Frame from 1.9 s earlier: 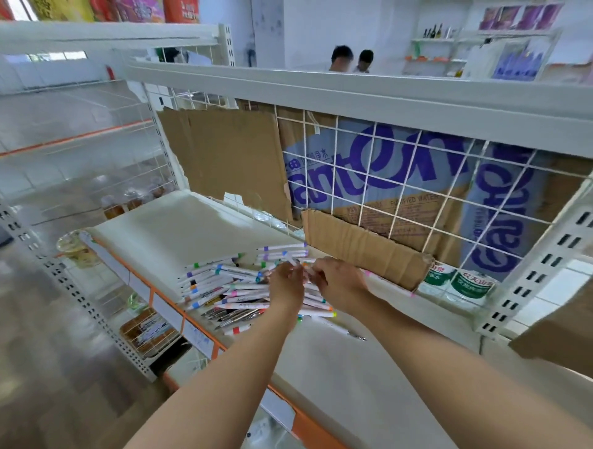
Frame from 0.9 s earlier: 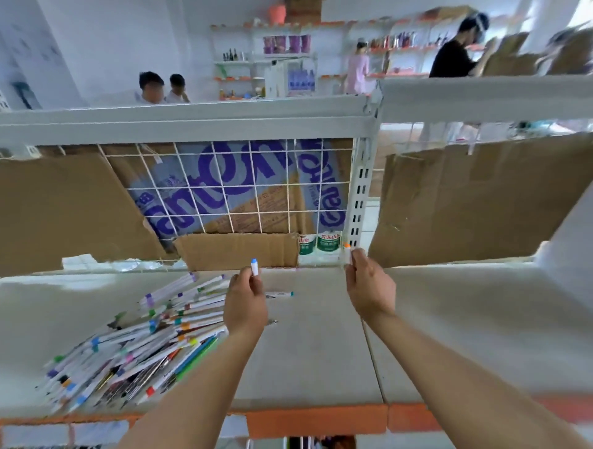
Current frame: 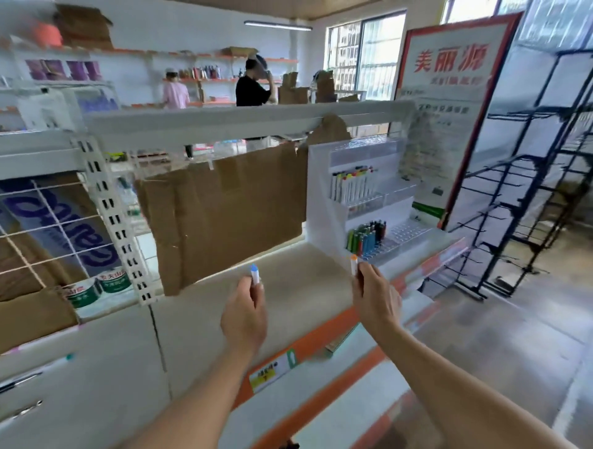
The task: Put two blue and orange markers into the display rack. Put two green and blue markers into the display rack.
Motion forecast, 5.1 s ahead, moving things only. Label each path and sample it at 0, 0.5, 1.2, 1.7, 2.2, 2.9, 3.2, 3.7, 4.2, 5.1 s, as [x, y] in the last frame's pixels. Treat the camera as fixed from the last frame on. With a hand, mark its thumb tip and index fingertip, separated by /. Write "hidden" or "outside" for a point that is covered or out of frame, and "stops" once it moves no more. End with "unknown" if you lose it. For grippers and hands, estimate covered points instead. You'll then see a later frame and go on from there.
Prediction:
white marker with blue cap: [257, 280] [338, 230] [345, 175] [355, 178] [354, 184] [349, 191] [349, 194] [352, 197] [352, 197] hidden
white marker with orange cap: [354, 268] [411, 230] [381, 172] [377, 170] [373, 173] [360, 186] [356, 194] [357, 195] [358, 195] hidden
left hand: [256, 278]/[258, 294] [339, 229]/[336, 246] [340, 173]/[343, 177] [351, 174]/[349, 180] [346, 183]/[350, 191] [344, 196]/[349, 198] [346, 197]/[343, 195] [341, 209]/[334, 204] [265, 298]/[229, 304] outside
right hand: [357, 274]/[358, 278] [410, 230]/[415, 233] [381, 169]/[382, 173] [374, 168]/[376, 170] [368, 172]/[372, 175] [353, 186]/[357, 188] [354, 190]/[359, 192] [360, 187]/[357, 185] [296, 259]/[280, 244] [25, 430]/[15, 387]

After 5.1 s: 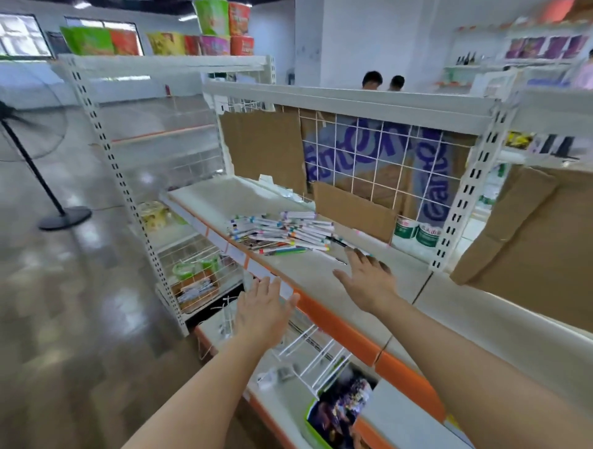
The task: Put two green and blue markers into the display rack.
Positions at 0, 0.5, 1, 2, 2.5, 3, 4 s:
white marker with teal cap: hidden hidden hidden [287, 216] [286, 205] [312, 198] outside
white marker with orange cap: hidden hidden hidden hidden [320, 211] [375, 221] outside
left hand: [295, 291]/[277, 272] [295, 245]/[281, 234] [293, 241]/[288, 228] [277, 219]/[278, 217] [278, 209]/[279, 211] [306, 204]/[309, 205] outside
right hand: [335, 266]/[346, 245] [321, 238]/[325, 228] [312, 237]/[314, 235] [312, 233]/[313, 234] [322, 211]/[319, 207] [381, 214]/[381, 222] outside

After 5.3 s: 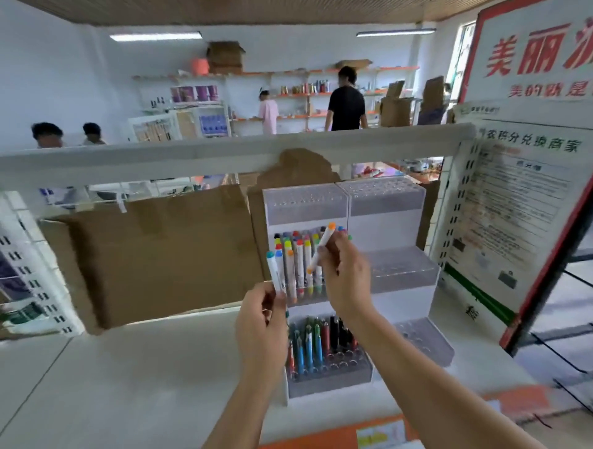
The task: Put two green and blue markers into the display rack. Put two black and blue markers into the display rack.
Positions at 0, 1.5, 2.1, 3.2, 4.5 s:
white marker with teal cap: [275, 278] [330, 239] [311, 271] [310, 273] hidden
white marker with orange cap: [321, 248] [301, 275] [301, 275] [301, 275] hidden
left hand: [281, 288]/[285, 292] [277, 272]/[276, 260] [273, 282]/[272, 270] outside outside
right hand: [323, 247]/[322, 251] [333, 230]/[335, 239] [312, 261]/[317, 270] [96, 395]/[113, 354] outside

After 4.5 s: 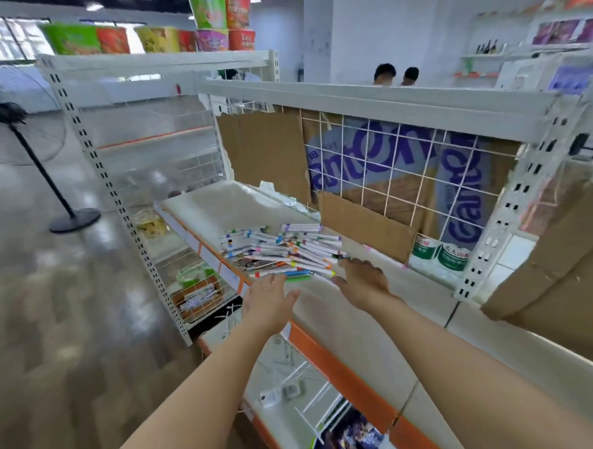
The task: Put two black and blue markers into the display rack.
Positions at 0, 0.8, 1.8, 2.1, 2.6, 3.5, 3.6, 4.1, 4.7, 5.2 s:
green pen: [297, 278] [297, 278] [329, 257] [335, 252] [403, 270] hidden hidden hidden hidden hidden
white pen with metal tip: hidden hidden [355, 297] [381, 268] [515, 349] hidden hidden hidden hidden hidden
left hand: [296, 286]/[283, 271] [280, 277]/[285, 272] [315, 261]/[318, 262] [323, 257]/[327, 260] [391, 280]/[399, 280] unknown
right hand: [333, 274]/[341, 262] [329, 274]/[331, 270] [379, 300]/[371, 296] [385, 281]/[386, 281] [511, 356]/[490, 366] unknown

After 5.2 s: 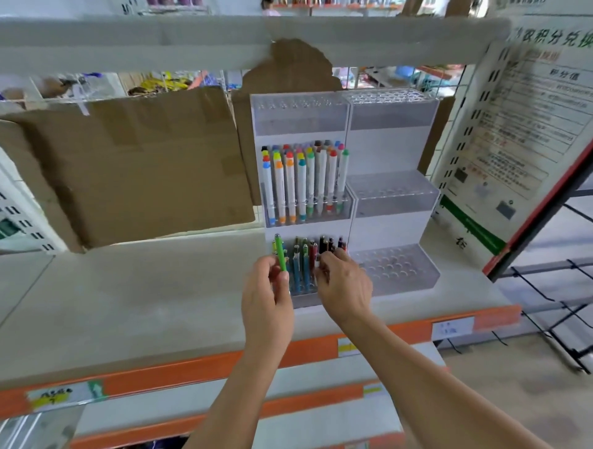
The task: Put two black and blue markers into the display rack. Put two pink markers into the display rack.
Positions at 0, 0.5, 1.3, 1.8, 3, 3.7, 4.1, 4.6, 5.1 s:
green pen: [281, 256] [324, 248] [328, 265] [327, 271] stops
left hand: [282, 269]/[281, 262] [304, 260]/[309, 253] [271, 257]/[266, 245] [257, 269]/[247, 255] outside outside outside outside outside
right hand: [319, 261]/[323, 267] [328, 230]/[327, 242] [330, 250]/[333, 258] [323, 246]/[334, 235] outside outside outside outside outside

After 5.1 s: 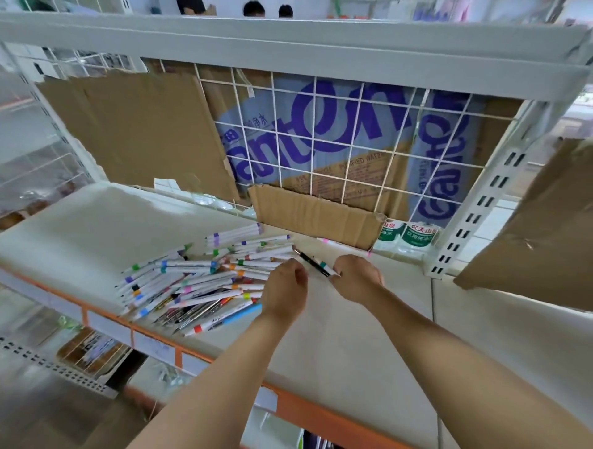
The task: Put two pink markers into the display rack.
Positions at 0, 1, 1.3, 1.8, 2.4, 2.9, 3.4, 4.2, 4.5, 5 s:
black pen: [312, 263] [316, 264] [322, 249] [355, 262] [583, 380] outside outside outside outside outside
white marker with teal cap: [329, 269] [357, 251] [387, 238] [482, 283] outside hidden hidden outside outside outside
left hand: [300, 268]/[302, 272] [316, 262]/[318, 264] [322, 257]/[324, 260] [352, 266]/[356, 270] [573, 379]/[587, 392] outside outside outside outside outside
right hand: [333, 272]/[335, 272] [358, 260]/[356, 254] [392, 250]/[391, 251] [482, 289]/[480, 296] outside unknown

